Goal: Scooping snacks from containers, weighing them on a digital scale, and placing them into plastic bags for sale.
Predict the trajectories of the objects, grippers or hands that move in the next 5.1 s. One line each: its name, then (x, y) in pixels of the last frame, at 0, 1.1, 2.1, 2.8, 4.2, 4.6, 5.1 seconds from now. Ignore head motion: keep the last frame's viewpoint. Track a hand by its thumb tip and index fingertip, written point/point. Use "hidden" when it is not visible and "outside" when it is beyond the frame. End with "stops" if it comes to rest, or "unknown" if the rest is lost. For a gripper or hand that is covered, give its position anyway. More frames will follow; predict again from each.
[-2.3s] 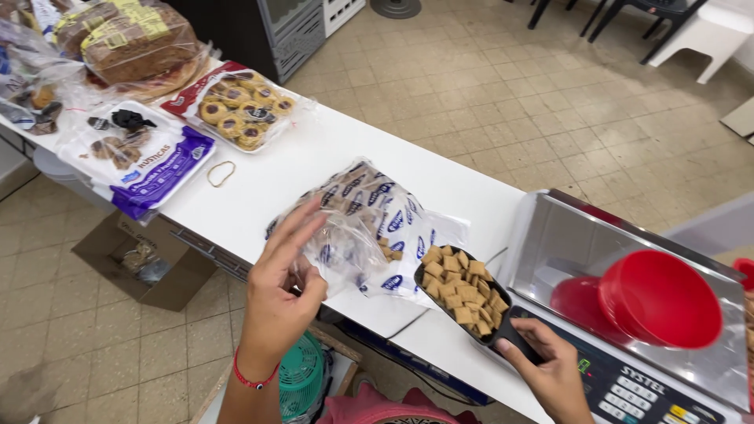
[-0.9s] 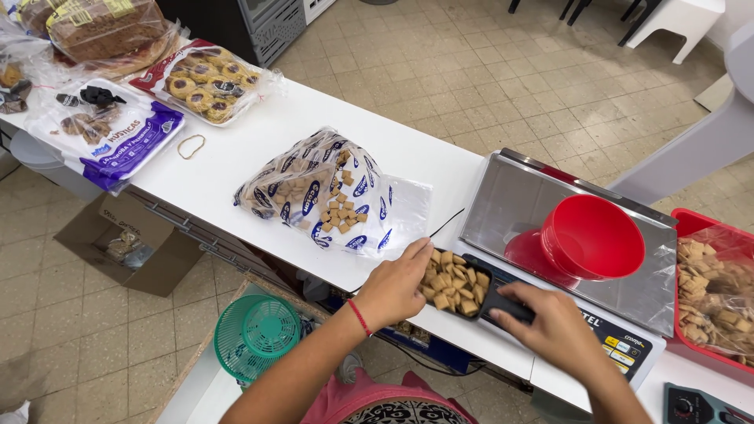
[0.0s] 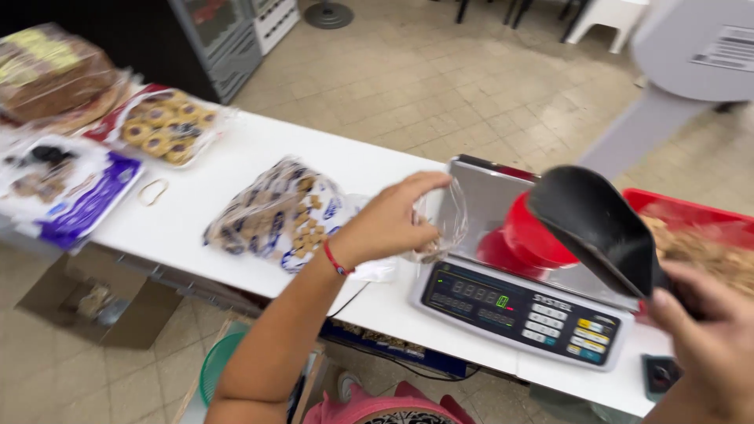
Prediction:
black plastic scoop: (598, 231) (485, 348) (311, 202) (294, 232) (416, 281) (667, 347) (696, 306)
blue-printed bulk snack bag: (277, 214) (277, 214) (285, 217) (287, 209) (292, 222) stops
small clear plastic bag: (438, 221) (552, 241) (552, 241) (552, 241) (552, 241) (552, 241) (578, 243)
left hand: (431, 228)/(452, 179) (502, 273)/(527, 245) (209, 189)/(228, 182) (251, 229)/(218, 196) (264, 259)/(259, 216) (509, 237)/(515, 209) (609, 246)/(620, 232)
right hand: (653, 293)/(657, 263) (528, 382)/(528, 362) (338, 227)/(335, 208) (325, 254)/(313, 248) (451, 314)/(456, 295) (728, 411)/(743, 377) outside

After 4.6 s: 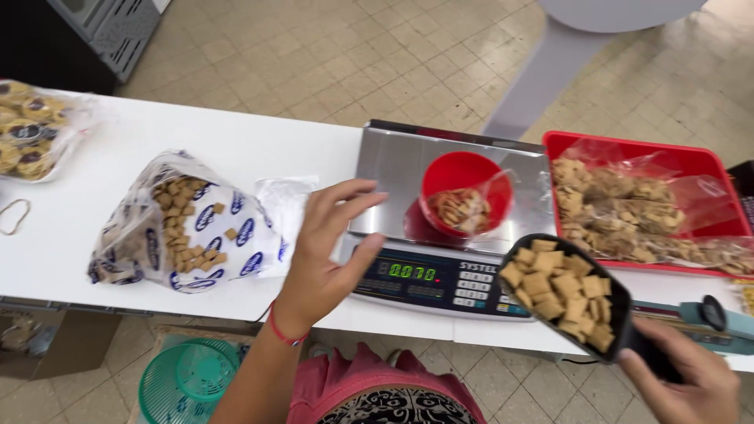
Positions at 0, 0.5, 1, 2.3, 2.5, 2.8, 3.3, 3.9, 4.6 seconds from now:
black plastic scoop: (570, 299) (593, 257) (560, 220) (607, 233) (605, 232) (573, 223) (579, 227) (586, 231) (618, 255)
small clear plastic bag: (464, 207) (484, 206) (488, 200) (474, 202) stops
left hand: (380, 235)/(384, 200) (497, 220)/(509, 201) (473, 210)/(506, 171) (423, 215)/(430, 188) (427, 216)/(435, 188) (440, 218)/(449, 189) (443, 218)/(453, 186) (445, 222)/(451, 193) (450, 220)/(458, 190)
right hand: (621, 354)/(634, 319) (655, 311)/(662, 277) (630, 260)/(636, 222) (671, 278)/(675, 246) (669, 275)/(674, 247) (641, 263)/(648, 226) (646, 270)/(655, 232) (650, 271)/(661, 240) (672, 309)/(675, 280)

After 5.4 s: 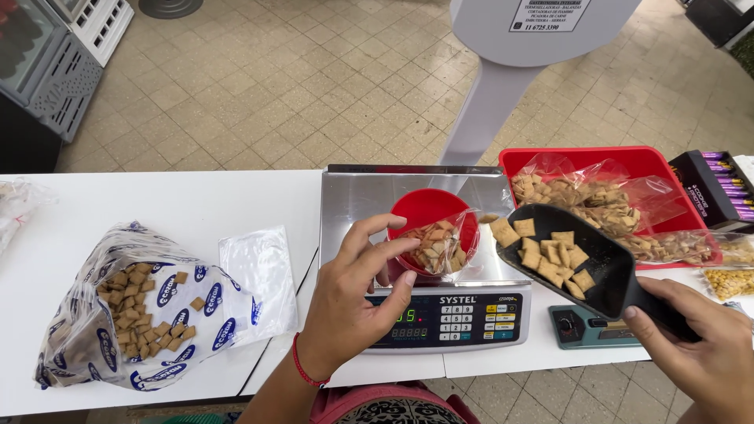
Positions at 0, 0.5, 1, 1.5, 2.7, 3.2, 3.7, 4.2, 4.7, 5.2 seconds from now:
black plastic scoop: (573, 261) (587, 272) (593, 307) (552, 331) hidden hidden (423, 351) (343, 338) (343, 337) (308, 341)
small clear plastic bag: (439, 245) (439, 245) (439, 245) (455, 253) (738, 204) outside hidden hidden hidden hidden
left hand: (411, 273)/(417, 244) (423, 282)/(430, 254) (406, 236)/(445, 213) (442, 243)/(443, 249) (730, 193)/(730, 197) outside (296, 401)/(282, 386) (252, 364)/(265, 339) (269, 324)/(256, 346) (276, 331)/(282, 322)
right hand: (632, 308)/(640, 283) (638, 322)/(649, 296) (629, 363)/(644, 340) (591, 384)/(594, 360) unknown

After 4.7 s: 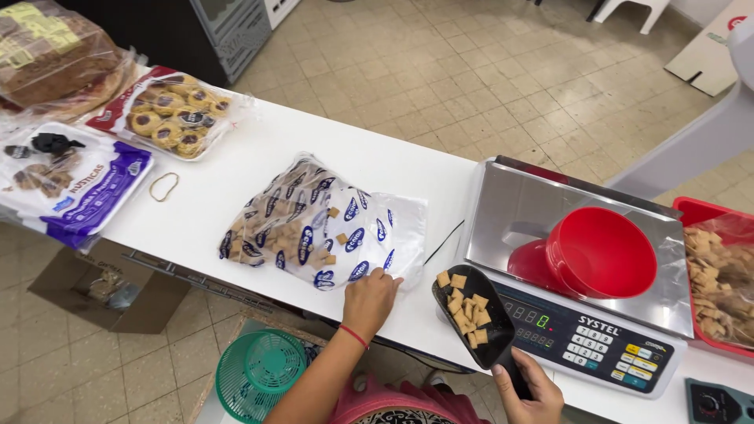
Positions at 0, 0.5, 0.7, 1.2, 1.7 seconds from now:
black plastic scoop: (476, 316) (449, 306) (370, 257) (298, 250) (304, 246)
left hand: (400, 280)/(383, 295) (405, 289)/(414, 283) (397, 287)/(402, 282) (392, 276)/(390, 281) (388, 276)/(395, 279)
right hand: (496, 367)/(509, 349) (472, 353)/(481, 336) (398, 290)/(401, 269) (330, 286)/(328, 263) (406, 312)/(409, 294)

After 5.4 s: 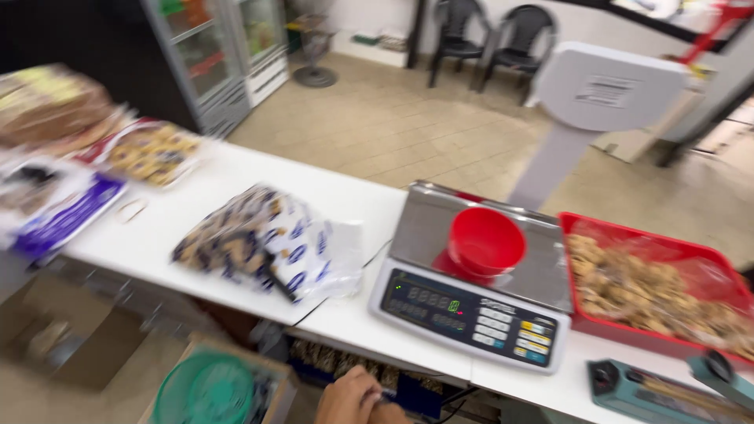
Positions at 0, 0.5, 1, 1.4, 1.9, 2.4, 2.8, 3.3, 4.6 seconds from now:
black plastic scoop: (245, 252) (245, 252) (240, 256) (211, 235) (292, 242) (300, 240) (311, 247) (348, 248) (355, 224)
blue-printed bulk snack bag: (253, 239) (253, 239) (253, 239) (241, 236) (218, 215) (218, 215) (234, 229) (238, 231) (194, 306)
small clear plastic bag: (383, 403) (260, 366) (183, 309) (188, 289) (175, 272) (250, 265) (264, 297) (254, 296) (7, 359)
left hand: (375, 391)/(377, 397) (249, 348)/(248, 343) (164, 281)/(169, 287) (166, 258)/(168, 258) (176, 264)/(177, 266) (252, 241)/(252, 237) (244, 269)/(247, 265) (224, 262)/(228, 268) outside/(9, 265)

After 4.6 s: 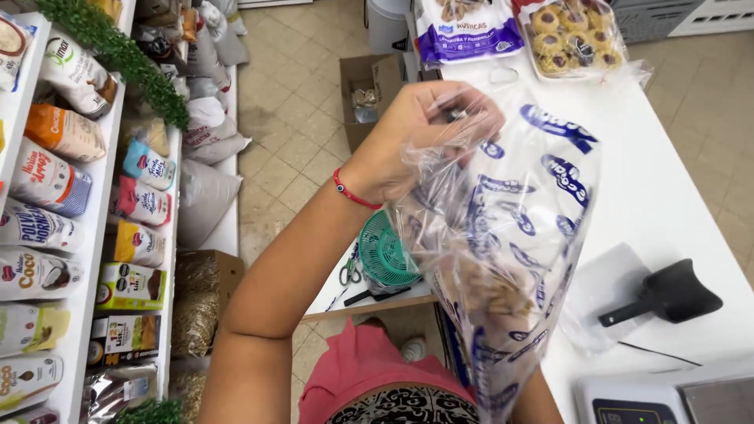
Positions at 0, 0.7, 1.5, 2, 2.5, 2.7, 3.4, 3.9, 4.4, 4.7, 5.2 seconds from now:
blue-printed bulk snack bag: (512, 247) (430, 276) (429, 257) (396, 235) (368, 240) (353, 245) (318, 246) (304, 250) (304, 262) (313, 253) (329, 254)
small clear plastic bag: (430, 194) (329, 207) (350, 253) (344, 267) (315, 282) (309, 292) (286, 292) (282, 304) stops
green plastic colander basket: (386, 250) (386, 250) (392, 240) (385, 249) (373, 253) (365, 260) (336, 268) (332, 273) (328, 274) (324, 275) (319, 276)
left hand: (493, 129)/(498, 123) (335, 186)/(342, 177) (366, 232)/(360, 232) (346, 239)/(359, 222) (330, 248)/(339, 233) (326, 256)/(335, 243) (297, 268)/(304, 258) (295, 280)/(303, 269) (285, 281)/(296, 262) (283, 285)/(293, 265) (282, 286)/(293, 265)
right hand: (503, 330)/(500, 306) (482, 326)/(496, 320) (457, 287)/(472, 293) (426, 267)/(449, 257) (403, 253)/(421, 231) (388, 256)/(403, 231) (349, 256)/(346, 227) (331, 258)/(324, 226) (331, 261)/(336, 241) (354, 251)/(353, 243) (370, 259)/(366, 252)

